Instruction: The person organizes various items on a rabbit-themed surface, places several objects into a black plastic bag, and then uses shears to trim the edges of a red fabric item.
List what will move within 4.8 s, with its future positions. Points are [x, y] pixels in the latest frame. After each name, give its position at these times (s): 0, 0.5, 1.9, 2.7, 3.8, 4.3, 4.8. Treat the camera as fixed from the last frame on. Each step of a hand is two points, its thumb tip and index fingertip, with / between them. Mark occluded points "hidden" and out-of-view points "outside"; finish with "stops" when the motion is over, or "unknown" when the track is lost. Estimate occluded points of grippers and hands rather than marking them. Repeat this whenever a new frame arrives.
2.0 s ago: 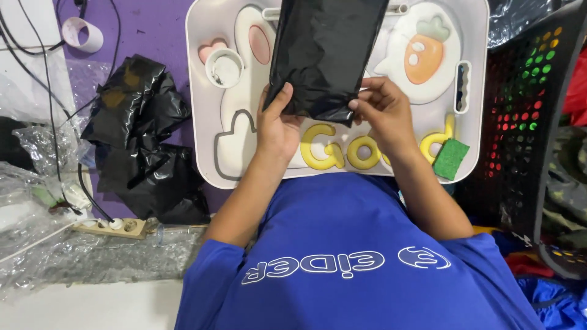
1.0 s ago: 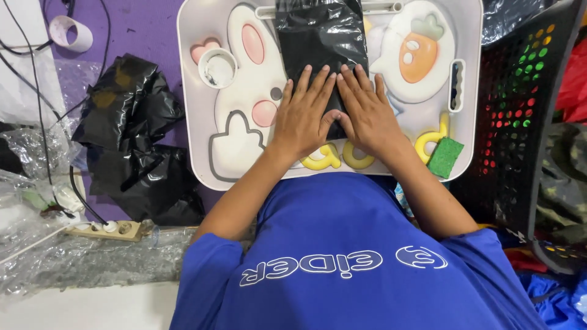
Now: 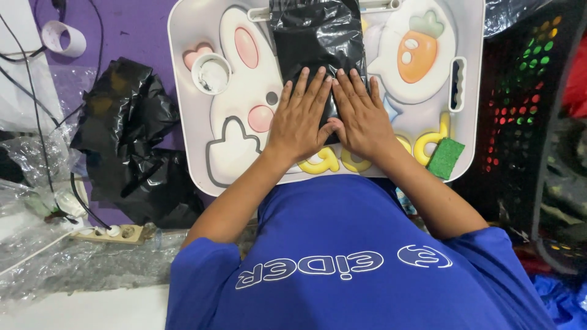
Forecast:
black plastic mailer bag: [320, 62] [321, 67] [323, 70] [324, 71] [331, 82] [339, 53] [336, 49]
left hand: [342, 125]/[329, 79] [326, 120]/[329, 84] [328, 123]/[330, 86] [339, 126]/[331, 85] [276, 113]/[312, 103] [306, 74]/[299, 64] [304, 58]/[291, 56]
right hand: [327, 121]/[334, 79] [334, 124]/[335, 88] [332, 124]/[335, 87] [333, 125]/[335, 87] [363, 143]/[347, 115] [359, 76]/[369, 70] [363, 53]/[375, 53]

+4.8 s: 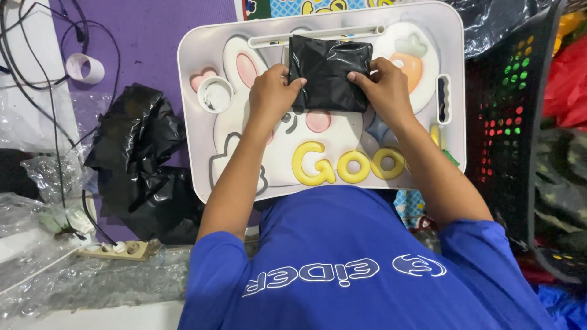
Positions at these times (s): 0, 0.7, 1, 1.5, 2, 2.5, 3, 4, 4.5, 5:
left hand: [300, 83]/[289, 81] [294, 79]/[284, 76] [326, 65]/[319, 32] [324, 68]/[311, 35] [324, 67]/[311, 35] [323, 68]/[311, 36] [322, 67]/[310, 37] [321, 65]/[305, 31] [298, 71]/[279, 81] [301, 85]/[289, 72]
right hand: [354, 76]/[364, 76] [323, 93]/[329, 53] [322, 95]/[325, 55] [323, 95]/[335, 50] [322, 94]/[335, 51] [324, 93]/[334, 50] [330, 91]/[336, 47] [330, 96]/[337, 57] [326, 103]/[339, 64] [325, 111]/[336, 73]

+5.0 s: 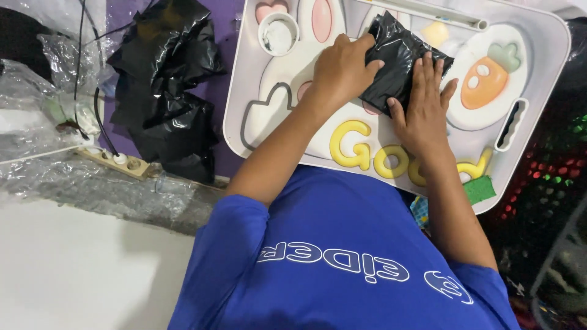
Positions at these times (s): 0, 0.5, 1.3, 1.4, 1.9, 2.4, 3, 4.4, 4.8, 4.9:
green sponge: [479, 190] [479, 190] [479, 190] [479, 190] [479, 190] [472, 173] [499, 160] [534, 175] stops
red fabric cover with black trim: hidden hidden hidden hidden hidden hidden hidden hidden outside [463, 18]
left hand: [376, 63]/[368, 44] [373, 70]/[365, 51] [55, 73]/[5, 68] [43, 123]/[13, 122] [122, 129]/[115, 121] [124, 106]/[108, 99] [234, 88]/[231, 63] [348, 97]/[372, 79] [356, 102]/[374, 84] [352, 106]/[367, 77]
right hand: [390, 99]/[420, 61] [391, 103]/[421, 64] [393, 104]/[416, 72] [391, 107]/[416, 78] [421, 132]/[427, 120] [466, 182]/[483, 171] [477, 170]/[507, 156] unknown

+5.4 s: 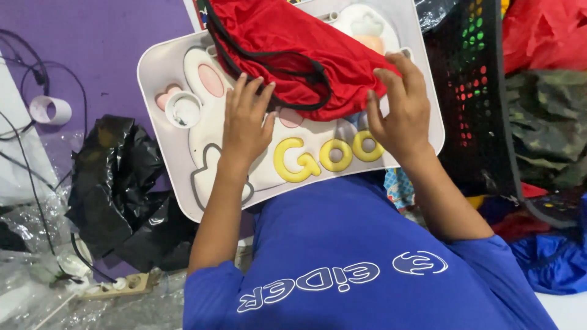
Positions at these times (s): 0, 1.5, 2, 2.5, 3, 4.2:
red fabric cover with black trim: [298, 60] [290, 81] [277, 87] [283, 88] [316, 79] [283, 25]
left hand: [273, 114]/[274, 84] [306, 99]/[311, 92] [299, 104]/[301, 98] [283, 95]/[283, 97] [274, 95]/[285, 88] [272, 25]/[275, 14]
right hand: [369, 92]/[370, 73] [345, 107]/[345, 98] [336, 101]/[335, 96] [354, 93]/[354, 75] [386, 71]/[388, 67] [288, 35]/[299, 24]

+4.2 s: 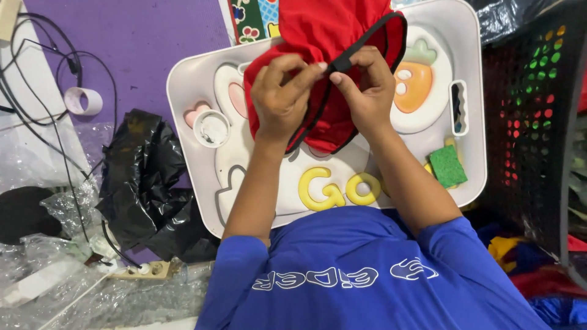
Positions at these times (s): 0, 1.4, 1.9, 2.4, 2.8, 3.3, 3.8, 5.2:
red fabric cover with black trim: [328, 69] [324, 71] [323, 69] [328, 52] [329, 60] [324, 71] [314, 84] [311, 99]
left hand: [317, 67]/[322, 62] [289, 71]/[272, 65] [305, 73]/[294, 60] [322, 75]/[330, 59] [301, 70]/[301, 63] [287, 82]/[289, 81] [261, 89]/[268, 92] [323, 99]/[323, 91]
right hand: [332, 76]/[346, 67] [352, 69]/[354, 71] [351, 65]/[356, 67] [340, 70]/[344, 60] [342, 68]/[337, 64] [348, 72]/[349, 58] [358, 77]/[367, 51] [341, 88]/[354, 76]

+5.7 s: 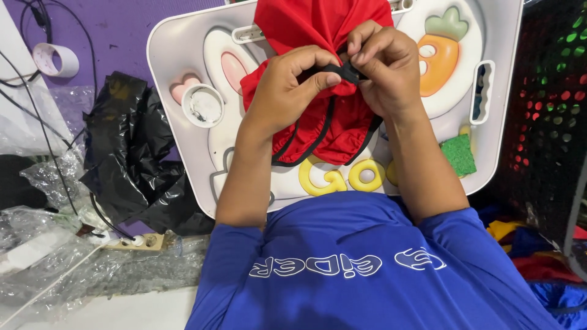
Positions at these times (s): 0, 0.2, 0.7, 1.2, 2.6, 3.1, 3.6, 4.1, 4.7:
red fabric cover with black trim: [321, 73] [322, 78] [322, 76] [323, 77] [357, 72] [359, 71] [359, 79] [337, 87] [327, 103]
left hand: [337, 81]/[338, 73] [337, 76]/[335, 71] [331, 66]/[329, 63] [334, 66]/[332, 57] [319, 39]/[305, 17] [333, 25]/outside [347, 33]/[334, 5] [347, 39]/[345, 13] [330, 36]/[322, 25]
right hand: [354, 60]/[364, 60] [350, 63]/[358, 67] [354, 69]/[351, 58] [343, 66]/[350, 67] [556, 74]/[582, 62] [536, 123]/[512, 108] [506, 119]/[488, 116] [494, 129]/[491, 136] [523, 124]/[523, 118]

